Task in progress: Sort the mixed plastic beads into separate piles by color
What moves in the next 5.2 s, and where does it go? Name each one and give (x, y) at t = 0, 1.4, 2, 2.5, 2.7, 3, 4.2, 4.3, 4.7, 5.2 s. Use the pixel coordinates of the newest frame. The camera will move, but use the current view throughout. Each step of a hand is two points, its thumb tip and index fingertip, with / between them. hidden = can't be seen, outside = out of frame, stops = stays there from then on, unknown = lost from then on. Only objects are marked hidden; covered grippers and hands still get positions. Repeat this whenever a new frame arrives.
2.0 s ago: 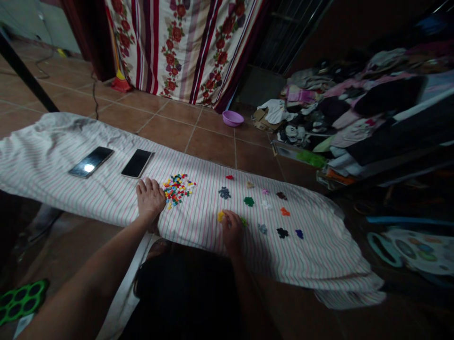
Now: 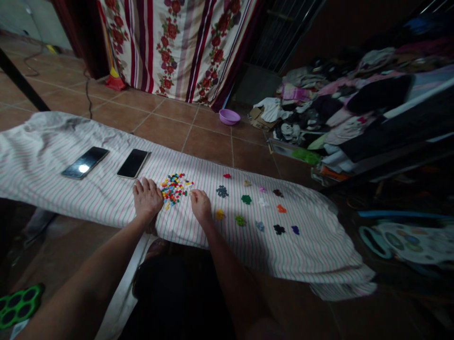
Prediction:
pile of mixed colorful beads: (175, 189) (175, 189) (175, 189) (178, 184) (180, 182) (180, 182) (180, 194) (180, 195) (187, 197) (179, 195)
left hand: (158, 190)/(151, 180) (148, 187)/(153, 186) (171, 212)/(161, 196) (179, 193)/(171, 176) (180, 189)/(175, 172) (179, 189)/(179, 173) (181, 178)/(184, 171) (182, 179)/(187, 173) (184, 195)/(190, 188) (173, 204)/(178, 194)
right hand: (193, 195)/(189, 194) (218, 213)/(217, 207) (209, 214)/(208, 204) (195, 191)/(190, 183) (190, 182)/(185, 173) (187, 185)/(179, 176) (192, 201)/(185, 189) (193, 201)/(186, 189) (194, 201)/(187, 189) (190, 202)/(179, 193)

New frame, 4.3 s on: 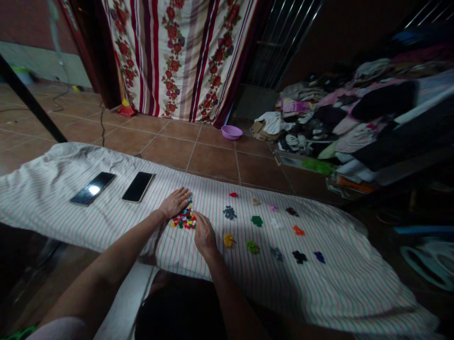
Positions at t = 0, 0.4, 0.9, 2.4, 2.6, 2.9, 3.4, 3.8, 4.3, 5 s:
left hand: (186, 201)/(191, 194) (188, 219)/(194, 210) (177, 230)/(182, 217) unknown
right hand: (198, 224)/(190, 212) (200, 224)/(191, 212) (195, 226)/(183, 217) (156, 240)/(149, 234) (160, 234)/(154, 225) (181, 216)/(176, 208) (191, 216)/(185, 208) (195, 216)/(189, 208) (204, 213)/(197, 206) (204, 215)/(197, 211)

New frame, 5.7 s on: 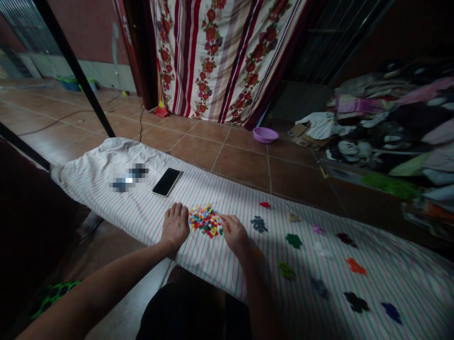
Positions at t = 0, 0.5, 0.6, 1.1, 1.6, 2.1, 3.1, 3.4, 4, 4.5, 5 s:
small purple bead: hidden hidden hidden hidden hidden hidden (220, 217) (224, 218) (232, 224) (247, 228) (276, 234)
right hand: (224, 222)/(218, 218) (223, 223)/(218, 219) (223, 224)/(217, 220) (220, 224)/(214, 222) (217, 223)/(213, 222) (215, 222)/(211, 221) (224, 222)/(217, 217) (225, 222)/(220, 220) (234, 228)/(230, 223) (248, 232)/(245, 227) (276, 239)/(271, 231)

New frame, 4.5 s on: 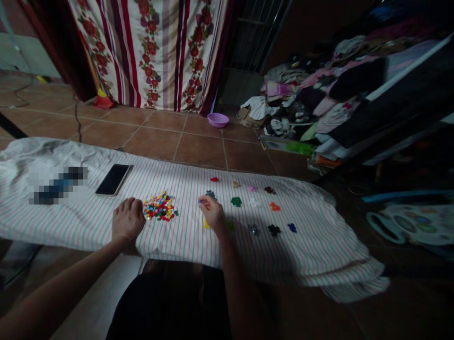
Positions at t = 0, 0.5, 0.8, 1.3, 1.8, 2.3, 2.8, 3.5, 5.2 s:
small purple bead: (199, 201) (221, 200) (235, 202) (292, 229) (297, 230) (299, 230) (297, 228) hidden hidden
right hand: (200, 204)/(198, 201) (222, 203)/(218, 198) (239, 203)/(236, 199) (296, 233)/(293, 229) (302, 232)/(300, 230) (302, 229)/(296, 229) (302, 226)/(299, 224) (167, 216)/(164, 208) (174, 203)/(172, 201)

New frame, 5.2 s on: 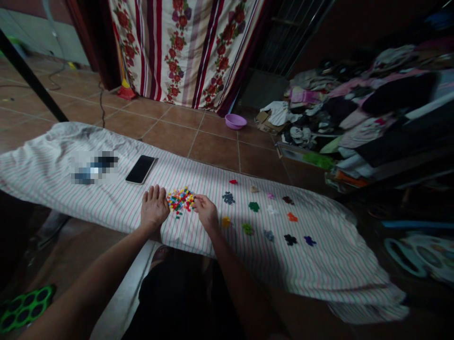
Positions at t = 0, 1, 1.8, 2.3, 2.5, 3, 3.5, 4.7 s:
small black bead: (194, 199) (197, 204) (194, 210) (204, 216) (221, 217) (285, 240) (294, 246) hidden
right hand: (195, 199)/(193, 197) (198, 205)/(197, 204) (197, 215)/(193, 212) (208, 221)/(201, 219) (225, 224)/(219, 220) (286, 243)/(283, 240) (297, 252)/(292, 246) (300, 252)/(297, 245)

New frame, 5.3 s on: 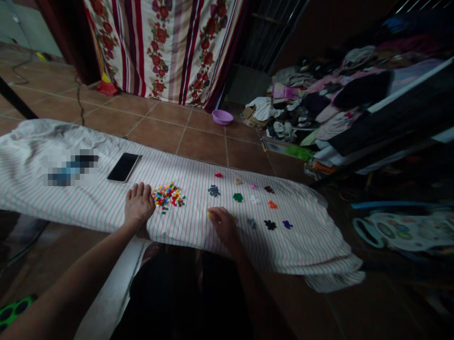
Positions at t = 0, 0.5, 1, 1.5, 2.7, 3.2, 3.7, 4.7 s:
small dark brown bead: hidden hidden hidden (185, 201) (181, 208) (180, 208) (214, 202) (273, 193)
right hand: (212, 214)/(207, 212) (181, 212)/(176, 204) (185, 211)/(180, 204) (188, 208)/(183, 202) (182, 213)/(179, 212) (182, 212)/(179, 210) unknown

